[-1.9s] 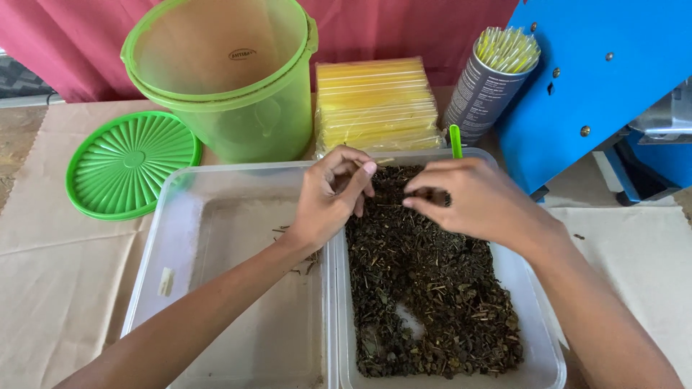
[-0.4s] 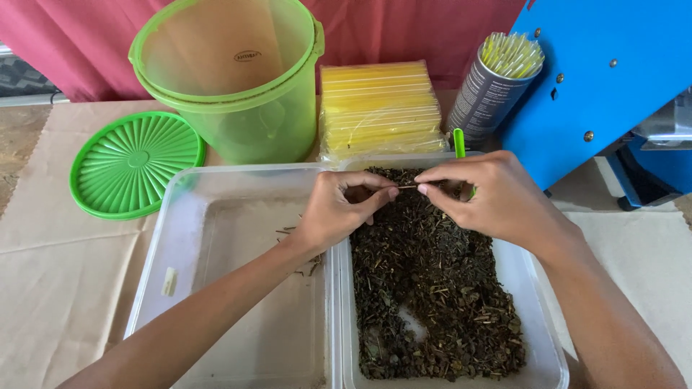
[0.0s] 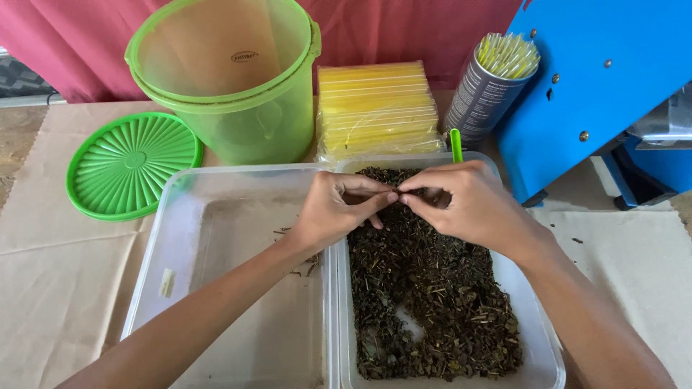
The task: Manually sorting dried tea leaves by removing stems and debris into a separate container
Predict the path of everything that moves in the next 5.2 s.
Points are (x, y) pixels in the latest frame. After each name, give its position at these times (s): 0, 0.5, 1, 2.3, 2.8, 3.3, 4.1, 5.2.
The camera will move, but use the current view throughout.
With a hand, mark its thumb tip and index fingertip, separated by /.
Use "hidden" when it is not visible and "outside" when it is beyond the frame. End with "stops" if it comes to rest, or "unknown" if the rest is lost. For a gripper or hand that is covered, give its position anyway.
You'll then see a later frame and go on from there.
small bunch of tea stems: (397, 191) (391, 190) (378, 171) (384, 170) (388, 183) (388, 186) (388, 184) (394, 186)
left hand: (391, 197)/(398, 189) (387, 188)/(391, 183) (371, 172)/(375, 170) (378, 171)/(379, 172) (385, 186)/(388, 182) (387, 187)/(390, 183) (388, 185)/(389, 188) (389, 191)/(393, 188)
right hand: (405, 192)/(398, 194) (418, 200)/(405, 189) (409, 214)/(397, 197) (402, 206)/(397, 196) (418, 214)/(411, 204) (420, 203)/(416, 191) (420, 198)/(412, 185) (405, 184)/(396, 183)

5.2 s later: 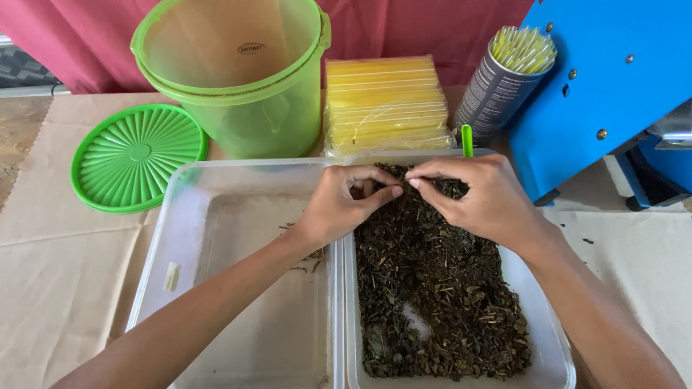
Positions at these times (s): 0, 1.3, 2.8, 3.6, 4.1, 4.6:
small bunch of tea stems: (404, 183) (403, 190) (391, 164) stops
left hand: (399, 188)/(403, 185) (398, 192)/(404, 186) (381, 172)/(390, 166) (387, 173)/(388, 176) (382, 173)/(389, 170) (383, 172)/(391, 167)
right hand: (416, 181)/(406, 179) (405, 202)/(404, 201) (436, 184)/(432, 182) (432, 200)/(415, 173) (422, 228)/(412, 204) (427, 196)/(414, 184)

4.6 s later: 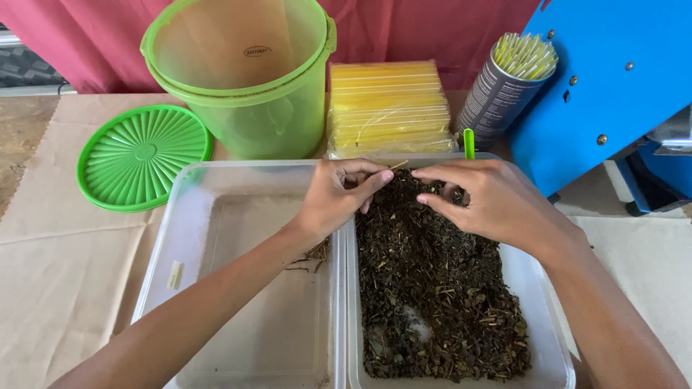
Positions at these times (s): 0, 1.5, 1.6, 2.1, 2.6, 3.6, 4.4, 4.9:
small bunch of tea stems: (396, 166) (399, 169) (403, 176) (409, 193) (404, 194) (409, 193) (327, 209) (305, 230)
left hand: (387, 174)/(395, 169) (394, 179)/(396, 181) (394, 187)/(399, 188) (402, 201)/(406, 198) (402, 201)/(408, 194) (406, 198)/(409, 190) (326, 208)/(331, 205) (309, 230)/(312, 219)
right hand: (430, 198)/(416, 186) (440, 196)/(430, 176) (438, 194)/(431, 178) (424, 198)/(414, 181) (411, 201)/(405, 194) (415, 201)/(410, 200) (335, 211)/(332, 205) (318, 223)/(311, 216)

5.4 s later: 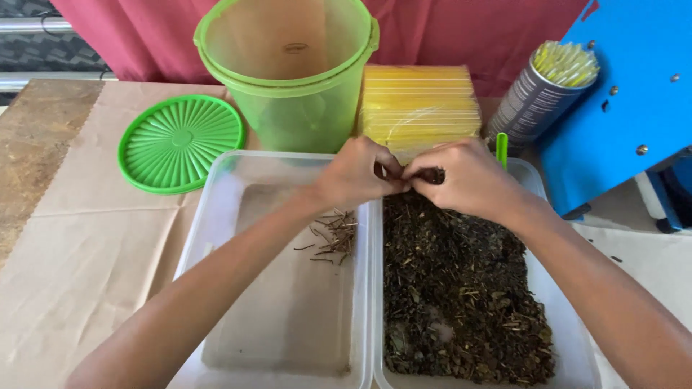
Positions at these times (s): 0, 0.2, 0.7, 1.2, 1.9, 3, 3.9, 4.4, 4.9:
green plastic spoon: (502, 155) (502, 155) (502, 155) (536, 155) (548, 158) (578, 163) (547, 147) (555, 157) (563, 153)
pile of dried tea leaves: (462, 289) (462, 289) (462, 289) (462, 289) (462, 289) (472, 276) (463, 278) stops
left hand: (405, 187)/(403, 178) (425, 178)/(428, 172) (441, 195)/(445, 194) (436, 192)/(444, 193) (441, 190)/(445, 191) (441, 184)/(451, 185) stops
right hand: (411, 181)/(405, 176) (435, 172)/(437, 167) (486, 145)/(505, 135) (486, 163)/(497, 158) (511, 154)/(534, 177) (484, 177)/(493, 207) (518, 164)/(526, 165) (509, 155)/(511, 177) (509, 146)/(526, 182)

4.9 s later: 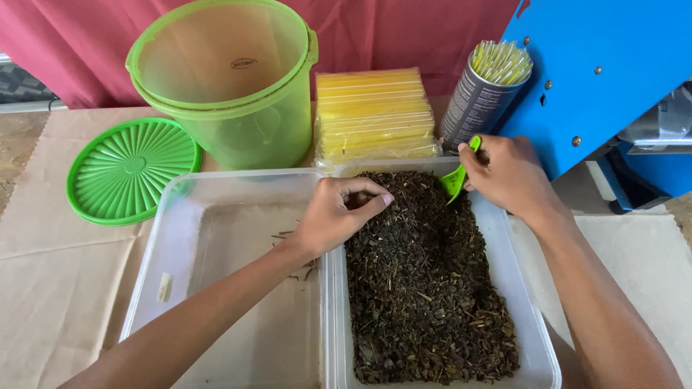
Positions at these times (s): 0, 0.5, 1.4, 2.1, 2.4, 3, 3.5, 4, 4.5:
green plastic spoon: (460, 172) (450, 172) (436, 205) (409, 295) (387, 300) (381, 267) (408, 226) (441, 202) (389, 249)
left hand: (388, 194)/(396, 197) (388, 197)/(396, 199) (374, 178)/(389, 171) (374, 187)/(386, 185) (373, 188)/(386, 184) (363, 179)/(378, 162) (357, 175)/(373, 177) (350, 169)/(368, 182) (335, 160)/(365, 185)
right hand: (453, 149)/(473, 183) (443, 165)/(443, 184) (433, 168)/(440, 190) (417, 295)/(406, 288) (394, 313)/(380, 297) (379, 269)/(383, 269) (411, 227)/(413, 233) (443, 198)/(441, 199) (405, 248)/(392, 245)

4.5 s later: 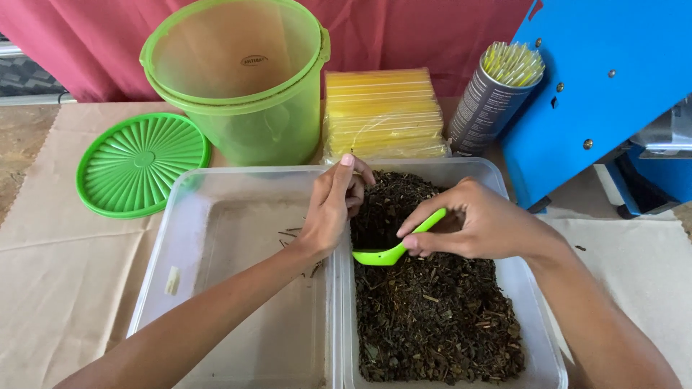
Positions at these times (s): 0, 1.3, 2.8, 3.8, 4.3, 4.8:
green plastic spoon: (398, 246) (443, 189) (443, 193) (438, 186) stops
left hand: (345, 157)/(374, 183) (353, 160)/(353, 205) (397, 206)/(399, 209) (399, 200)/(399, 205) (401, 209)/(402, 206) (394, 203)/(399, 199)
right hand: (413, 245)/(401, 242) (449, 184)/(448, 184) (445, 189)/(434, 195) (427, 229)/(425, 230) (418, 210)/(413, 208) (424, 199)/(414, 199)

